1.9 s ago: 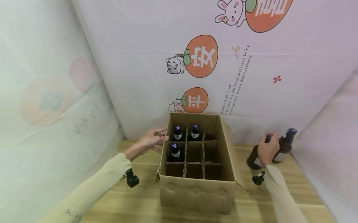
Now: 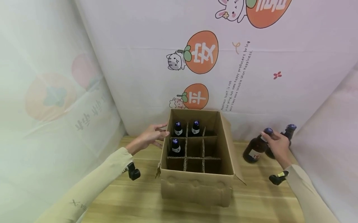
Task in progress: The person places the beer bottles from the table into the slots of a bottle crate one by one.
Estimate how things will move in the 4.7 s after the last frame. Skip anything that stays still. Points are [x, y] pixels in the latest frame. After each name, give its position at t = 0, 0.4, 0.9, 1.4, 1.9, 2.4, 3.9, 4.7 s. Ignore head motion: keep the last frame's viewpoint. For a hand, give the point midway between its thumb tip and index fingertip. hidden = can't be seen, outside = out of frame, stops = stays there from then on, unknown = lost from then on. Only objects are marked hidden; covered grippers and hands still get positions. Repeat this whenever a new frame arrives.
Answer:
brown beer bottle with blue cap: [256, 148] [255, 150] [253, 145] [254, 137] [256, 128] [256, 119] [211, 122] [196, 137]
right hand: [266, 132] [268, 132] [271, 125] [273, 118] [276, 108] [278, 95] [224, 94] [198, 121]

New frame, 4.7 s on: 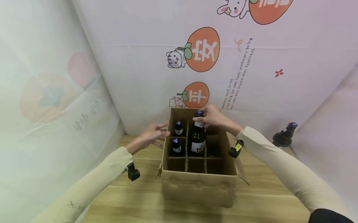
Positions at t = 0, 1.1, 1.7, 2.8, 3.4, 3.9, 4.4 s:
brown beer bottle with blue cap: [197, 137] [195, 146] [196, 146] stops
right hand: [199, 121] [199, 141] [198, 143] [196, 137] [213, 126] [227, 120] [246, 120]

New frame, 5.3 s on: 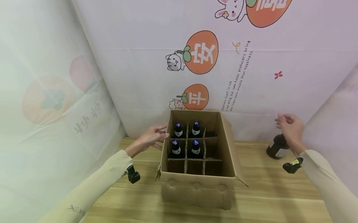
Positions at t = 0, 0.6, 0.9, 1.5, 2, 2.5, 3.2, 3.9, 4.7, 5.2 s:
brown beer bottle with blue cap: [280, 144] [280, 144] [279, 143] [277, 145] [268, 147] [254, 148] [250, 148] [248, 150] [249, 144] [250, 141]
right hand: [282, 115] [290, 118] [293, 125] [290, 126] [278, 128] [259, 131] [255, 132] [260, 130] [261, 122] [263, 118]

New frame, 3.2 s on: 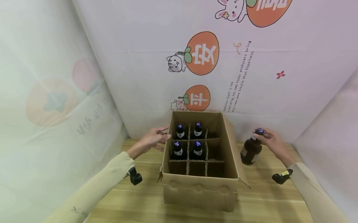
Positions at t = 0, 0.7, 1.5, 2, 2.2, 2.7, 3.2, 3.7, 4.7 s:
brown beer bottle with blue cap: [251, 149] [252, 151] [253, 145] [255, 141] [257, 139] [260, 131] [255, 125] [253, 115] [222, 134]
right hand: [258, 133] [263, 131] [264, 122] [266, 118] [268, 115] [274, 108] [275, 102] [279, 93] [237, 106]

